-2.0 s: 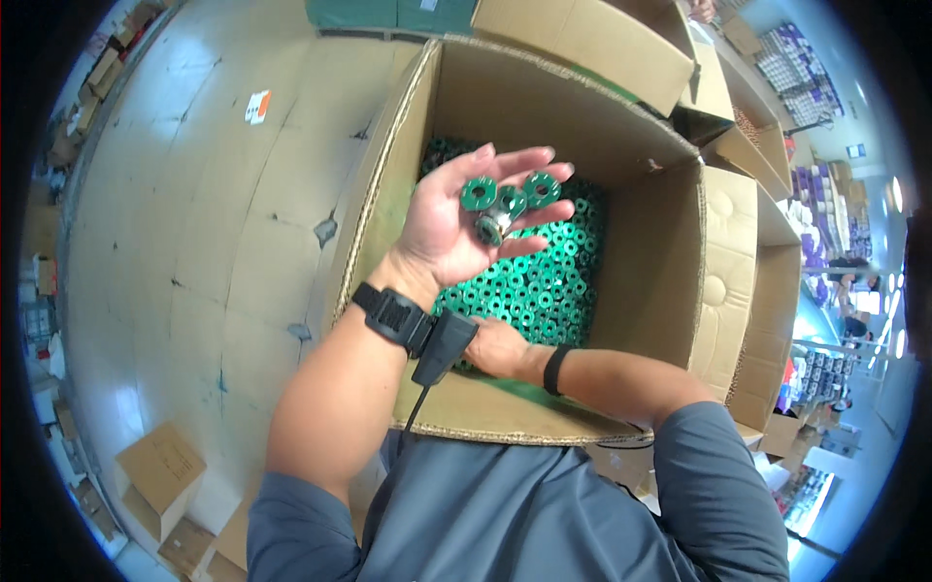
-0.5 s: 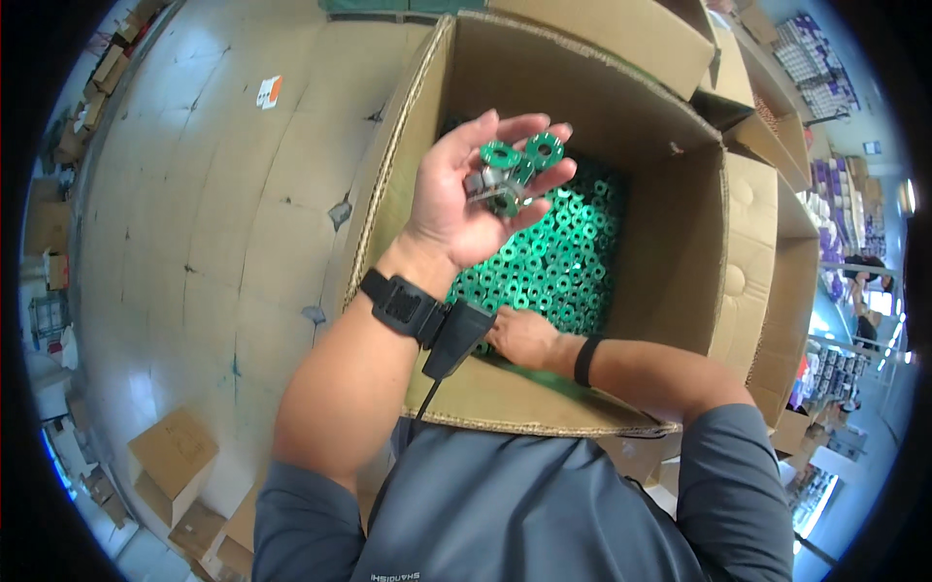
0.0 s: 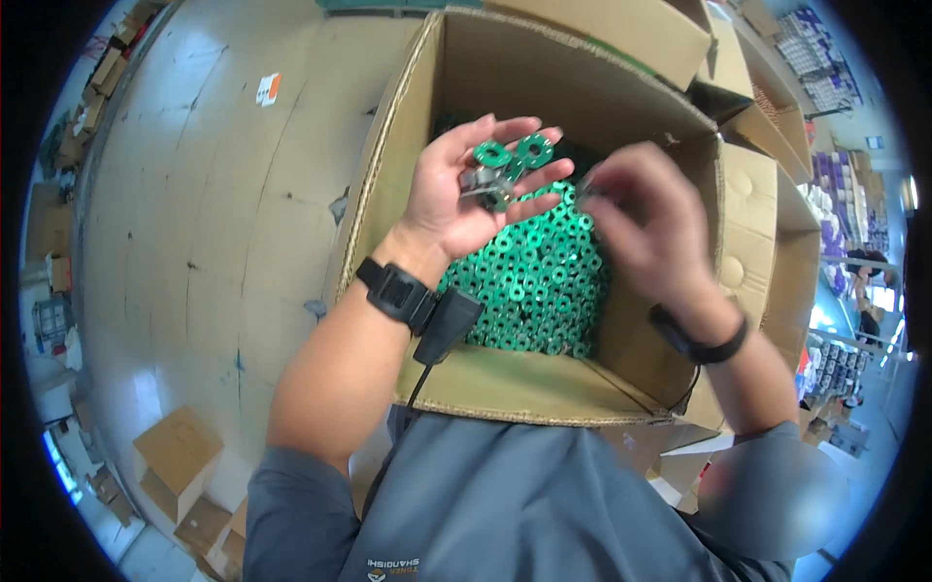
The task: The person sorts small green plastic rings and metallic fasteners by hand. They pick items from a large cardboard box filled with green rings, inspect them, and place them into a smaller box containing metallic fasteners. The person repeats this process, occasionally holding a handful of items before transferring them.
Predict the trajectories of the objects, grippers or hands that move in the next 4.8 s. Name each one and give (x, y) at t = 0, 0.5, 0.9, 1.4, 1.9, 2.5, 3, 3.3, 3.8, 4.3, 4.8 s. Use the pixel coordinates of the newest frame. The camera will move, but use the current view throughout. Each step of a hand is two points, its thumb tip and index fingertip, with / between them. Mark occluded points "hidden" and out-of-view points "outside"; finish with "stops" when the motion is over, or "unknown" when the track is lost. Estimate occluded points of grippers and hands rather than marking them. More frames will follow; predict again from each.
handful of green and metal ring parts: (504, 169) (489, 151) (483, 151) (495, 163) (503, 175) (699, 401) (747, 409) (757, 408) (768, 400) (766, 402) (742, 403)
green and metal ring part: (585, 189) (520, 155) (508, 157) (514, 173) hidden hidden hidden hidden hidden hidden hidden
green and metal ring part: hidden hidden hidden (494, 265) (721, 459) (723, 464) (838, 389) (779, 312) (761, 310) hidden hidden
left hand: (484, 115)/(539, 121) (457, 99)/(516, 91) (448, 104)/(503, 92) (465, 125)/(511, 114) (493, 130)/(537, 122) (717, 389)/(746, 361) (747, 397)/(764, 387) (754, 402)/(765, 390) (764, 393)/(773, 382) (764, 395)/(774, 379) (741, 394)/(752, 379)
right hand: (583, 215)/(591, 190) (495, 312)/(489, 291) (457, 333)/(456, 316) (497, 278)/(491, 256) (722, 464)/(729, 441) (722, 469)/(722, 456) (833, 398)/(835, 383) (779, 317)/(779, 309) (763, 314)/(762, 299) (813, 336)/(816, 314) (822, 325)/(824, 310)

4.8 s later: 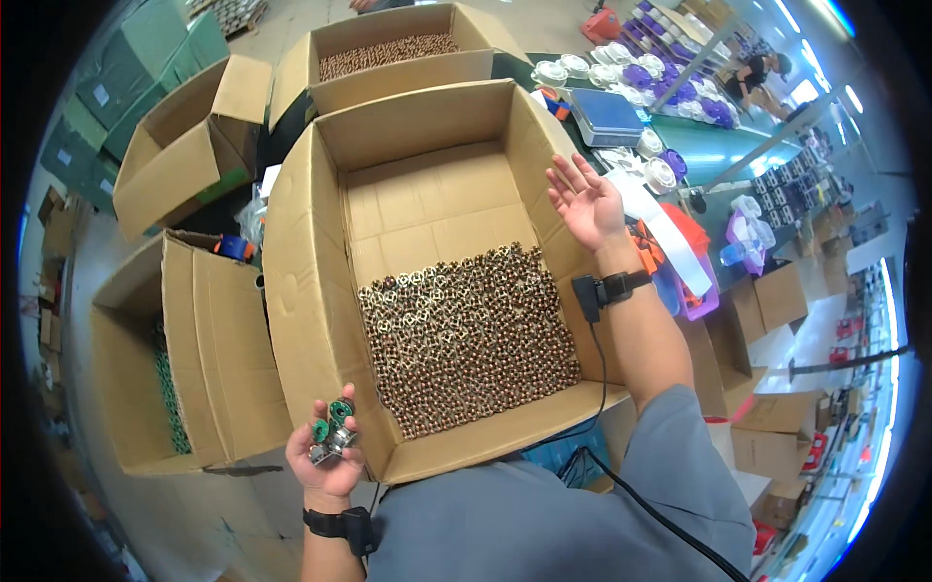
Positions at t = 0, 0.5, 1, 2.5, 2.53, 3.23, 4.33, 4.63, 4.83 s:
handful of green and metal ring parts: (332, 434) (329, 427) (329, 426) (392, 440) (390, 437) (346, 410) (360, 394) stops
left hand: (305, 426)/(316, 399) (301, 418)/(314, 394) (302, 418)/(313, 394) (375, 419)/(411, 373) (374, 417)/(411, 372) (329, 393)/(354, 357) (342, 376)/(369, 344) stops
right hand: (588, 176)/(579, 156) (563, 211)/(590, 171) (610, 279)/(615, 229) (446, 416)/(424, 389) (444, 411)/(426, 379) (536, 236)/(532, 234) (536, 235)/(530, 235) (457, 257)/(447, 238) (393, 386)/(372, 368)

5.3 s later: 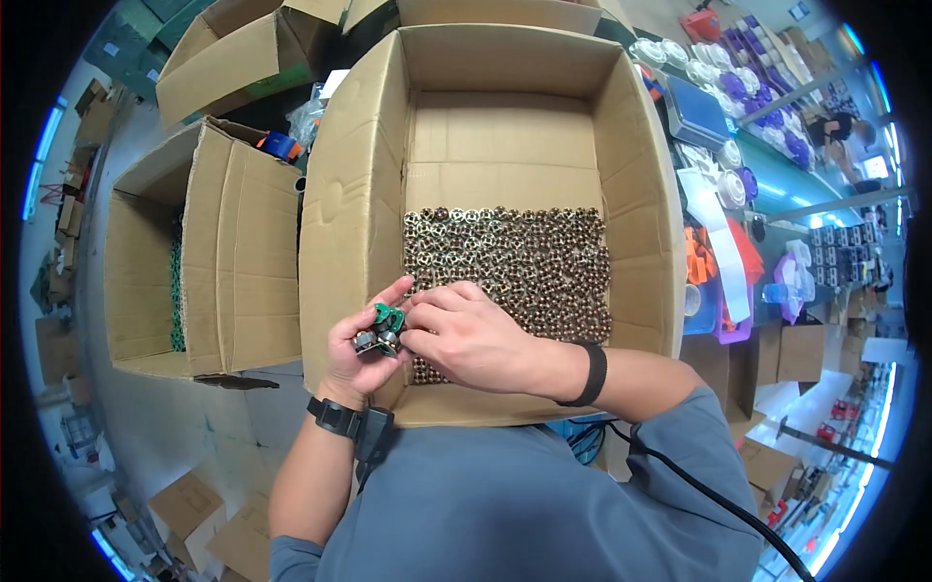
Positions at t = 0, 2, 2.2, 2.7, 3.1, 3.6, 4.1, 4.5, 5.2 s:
green and metal ring part: (406, 323) (596, 202) hidden hidden hidden hidden hidden hidden hidden
green and metal ring part: hidden hidden hidden hidden hidden (399, 320) (428, 273) (428, 199) (410, 201)
right hand: (425, 352)/(424, 345) (606, 207)/(604, 206) (605, 203)/(603, 202) (607, 198)/(606, 199) (609, 201)/(606, 202) (449, 288)/(431, 266) (435, 287)/(420, 256) (427, 202)/(431, 192) (405, 265)/(378, 249)

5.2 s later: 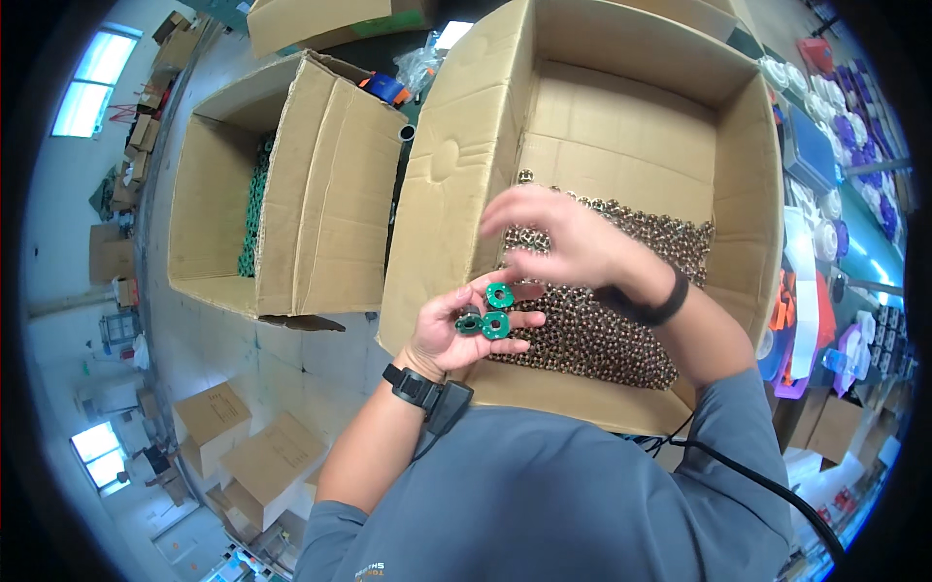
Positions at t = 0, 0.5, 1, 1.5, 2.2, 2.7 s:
green and metal ring part: (499, 295) (515, 300) (543, 161) (556, 153) (557, 159) (557, 167)
left hand: (466, 283)/(520, 272) (456, 267)/(523, 276) (458, 273)/(522, 274) (452, 275)/(520, 277) unknown
right hand: (519, 249)/(492, 225) (530, 316)/(516, 290) (554, 175)/(548, 165) (555, 158)/(554, 143) (560, 164)/(560, 157) (556, 170)/(557, 160)

